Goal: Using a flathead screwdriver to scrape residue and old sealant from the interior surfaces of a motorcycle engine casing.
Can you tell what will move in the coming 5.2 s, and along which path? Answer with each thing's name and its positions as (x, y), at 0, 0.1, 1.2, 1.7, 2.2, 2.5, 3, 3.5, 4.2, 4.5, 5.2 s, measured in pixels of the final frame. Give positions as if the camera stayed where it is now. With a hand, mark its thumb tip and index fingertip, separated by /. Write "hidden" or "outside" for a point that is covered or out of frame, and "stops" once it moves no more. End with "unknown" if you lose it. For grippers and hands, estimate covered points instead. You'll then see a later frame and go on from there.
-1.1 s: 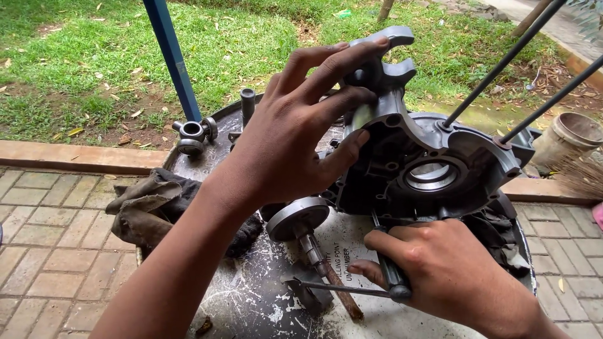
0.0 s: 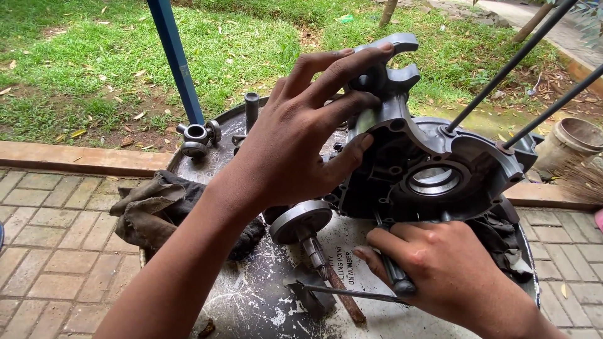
black-handled flathead screwdriver: (387, 256) (388, 256) (379, 262) (380, 257) (380, 253) (379, 254) (381, 252) (419, 221) (421, 220) (424, 217) (402, 239)
left hand: (365, 141)/(373, 110) (364, 141)/(374, 110) (365, 143)/(376, 109) (367, 139)/(376, 109) (368, 139)/(375, 107) (367, 139)/(376, 110) (368, 139)/(377, 107) (370, 141)/(379, 108) (370, 142)/(381, 105) (371, 141)/(381, 108) (378, 144)/(382, 104)
right hand: (362, 252)/(377, 248) (364, 254)/(376, 248) (351, 284)/(366, 265) (354, 277)/(366, 259) (359, 272)/(365, 250) (359, 273)/(366, 252) (358, 270)/(361, 245) (398, 229)/(398, 213) (402, 223)/(401, 212) (404, 217)/(406, 209) (377, 240)/(382, 230)

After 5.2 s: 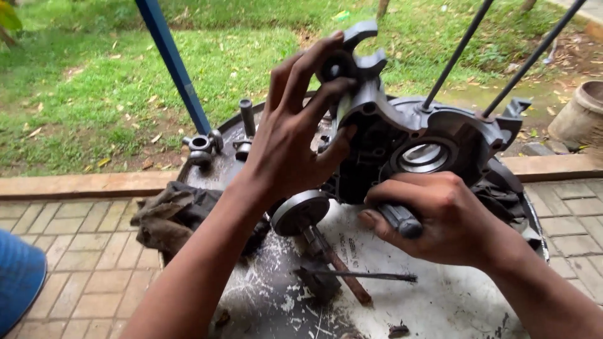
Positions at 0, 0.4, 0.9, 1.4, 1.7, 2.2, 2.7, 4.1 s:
black-handled flathead screwdriver: (388, 211) (410, 204) (417, 224) (382, 247) (342, 261) (334, 271) (337, 273) (354, 266)
gray metal engine casing with two long studs: (411, 137) (414, 132) (405, 134) (397, 137) (396, 136) (393, 135) stops
left hand: (355, 124)/(352, 86) (352, 123)/(351, 91) (346, 124)/(344, 88) (344, 123)/(341, 89) (344, 123)/(340, 90) (343, 123)/(337, 90) (343, 126)/(336, 91) (341, 121)/(338, 92)
right hand: (365, 215)/(369, 205) (388, 206)/(389, 194) (425, 254)/(419, 227) (365, 278)/(376, 254) (316, 296)/(332, 279) (313, 297)/(313, 284) (321, 296)/(331, 287) (331, 278)/(336, 277)

